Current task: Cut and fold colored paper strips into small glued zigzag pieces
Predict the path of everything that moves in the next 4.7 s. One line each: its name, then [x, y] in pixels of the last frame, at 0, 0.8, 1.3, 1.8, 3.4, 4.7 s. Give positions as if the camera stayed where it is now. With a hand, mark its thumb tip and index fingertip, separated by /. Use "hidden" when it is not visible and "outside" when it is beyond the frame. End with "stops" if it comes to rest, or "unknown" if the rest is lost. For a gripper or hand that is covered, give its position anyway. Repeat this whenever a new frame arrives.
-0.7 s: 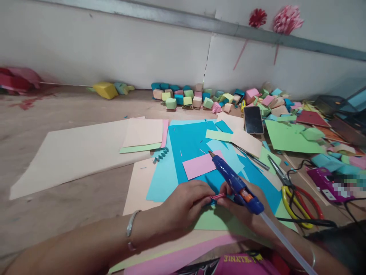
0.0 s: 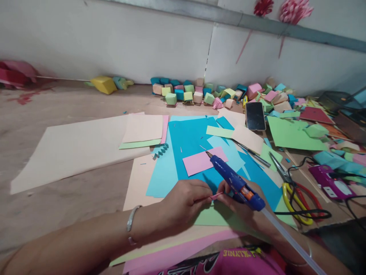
blue hot glue gun: [234, 182] [237, 171] [234, 171] hidden [242, 182] [234, 191]
small folded pink paper strip: [215, 196] [220, 198] [222, 204] [205, 179] [206, 185] [199, 178]
left hand: [216, 201]/[216, 208] [213, 198]/[224, 197] [211, 203]/[225, 204] [206, 180]/[201, 180] [197, 189]/[207, 191] [188, 182]/[199, 183]
right hand: [216, 195]/[224, 195] [223, 199]/[223, 197] [221, 195]/[222, 198] unknown

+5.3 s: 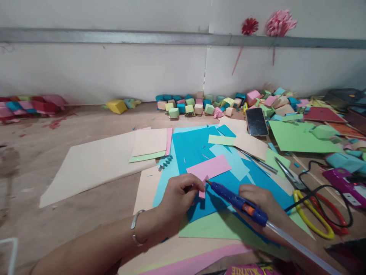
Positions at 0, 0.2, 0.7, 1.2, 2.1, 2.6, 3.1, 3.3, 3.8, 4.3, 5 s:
blue hot glue gun: [238, 202] [239, 201] [240, 202] [242, 203] [243, 191] [244, 194] [241, 186] [242, 185] [239, 186] [240, 190] [234, 186]
small folded pink paper strip: [203, 189] [203, 189] [203, 191] [203, 190] [205, 190] [205, 190] [218, 198] [220, 200] [219, 202] [218, 208] [218, 207]
left hand: [191, 192]/[204, 194] [192, 192]/[205, 195] [192, 194]/[204, 197] [192, 195]/[204, 199] [192, 194]/[204, 198] [191, 194]/[204, 199] [215, 201]/[213, 199] [216, 201]/[212, 198] [219, 202]/[218, 210] [220, 206]/[218, 212] [219, 209]/[214, 218]
right hand: [237, 207]/[247, 215] [237, 206]/[246, 214] [237, 205]/[247, 215] [238, 205]/[250, 216] [239, 198]/[253, 210] [237, 200]/[252, 211] [224, 218]/[229, 204] [221, 207]/[226, 199] [223, 204]/[230, 203] [221, 206]/[230, 208] [221, 211]/[225, 205]

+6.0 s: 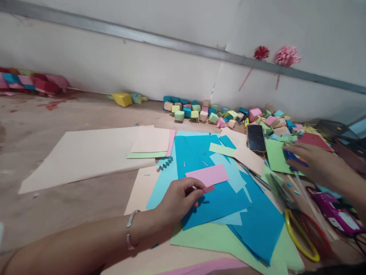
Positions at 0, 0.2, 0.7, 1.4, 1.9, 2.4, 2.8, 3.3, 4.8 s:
small folded pink paper strip: [208, 189] [211, 197] [208, 201] [207, 195] [208, 196] [208, 191] [208, 198] [209, 201] [209, 203]
left hand: [206, 192]/[207, 194] [206, 197]/[210, 193] [204, 202]/[207, 199] [204, 195]/[208, 195] [205, 195]/[205, 196] [202, 191]/[201, 192] [205, 193]/[210, 190] [210, 203]/[209, 206] [212, 205]/[210, 202]
right hand: [279, 167]/[273, 159] [229, 203]/[222, 183] [209, 205]/[211, 208] [211, 198]/[212, 192] [210, 200]/[211, 181] [212, 200]/[211, 180] [213, 200]/[213, 193] [211, 198]/[209, 197] [213, 208]/[207, 210]

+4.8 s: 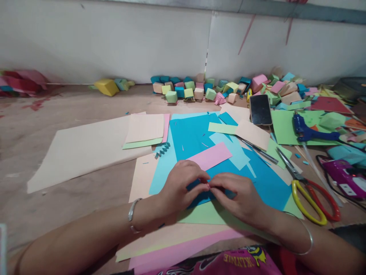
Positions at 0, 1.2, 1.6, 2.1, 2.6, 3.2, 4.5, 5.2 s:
small folded pink paper strip: [208, 184] [204, 178] [204, 176] [207, 176] [211, 181] [209, 187] stops
left hand: [211, 186]/[209, 183] [212, 185]/[207, 176] [211, 183]/[208, 185] [207, 181]/[205, 189] [206, 186]/[208, 187] [208, 188]/[210, 182] [208, 188]/[209, 188] [209, 186]/[209, 189]
right hand: [213, 188]/[207, 190] [213, 185]/[213, 191] [208, 188]/[208, 188] [211, 179]/[210, 171] [214, 180]/[213, 182] [215, 185]/[213, 189] [214, 189]/[210, 189] [214, 185]/[209, 187]

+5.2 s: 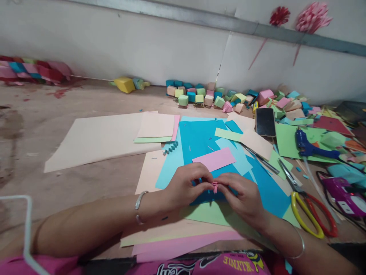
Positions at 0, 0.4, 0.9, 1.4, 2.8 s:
small folded pink paper strip: [215, 186] [213, 189] [217, 187] [216, 187] [212, 175]
left hand: [215, 185]/[214, 188] [213, 185]/[215, 191] [215, 189]/[219, 190] [212, 188]/[216, 190] [211, 181]/[210, 174]
right hand: [219, 185]/[214, 185] [218, 189]/[213, 189] [221, 188]/[217, 191] [216, 192]/[215, 193] [221, 175]/[219, 174]

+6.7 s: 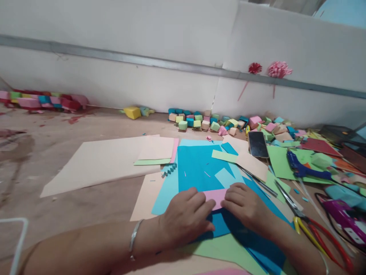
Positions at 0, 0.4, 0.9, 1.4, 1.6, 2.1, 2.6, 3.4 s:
left hand: [218, 226]/[210, 212] [198, 207]/[198, 213] [200, 218]/[204, 213] [206, 205]/[203, 207] [204, 202]/[206, 199] [206, 199]/[206, 202] stops
right hand: [228, 203]/[222, 206] [229, 201]/[228, 206] [229, 205]/[232, 208] [233, 202]/[230, 207] [229, 205]/[223, 194] [238, 209]/[231, 190] [224, 201]/[224, 201] [229, 199]/[227, 203]

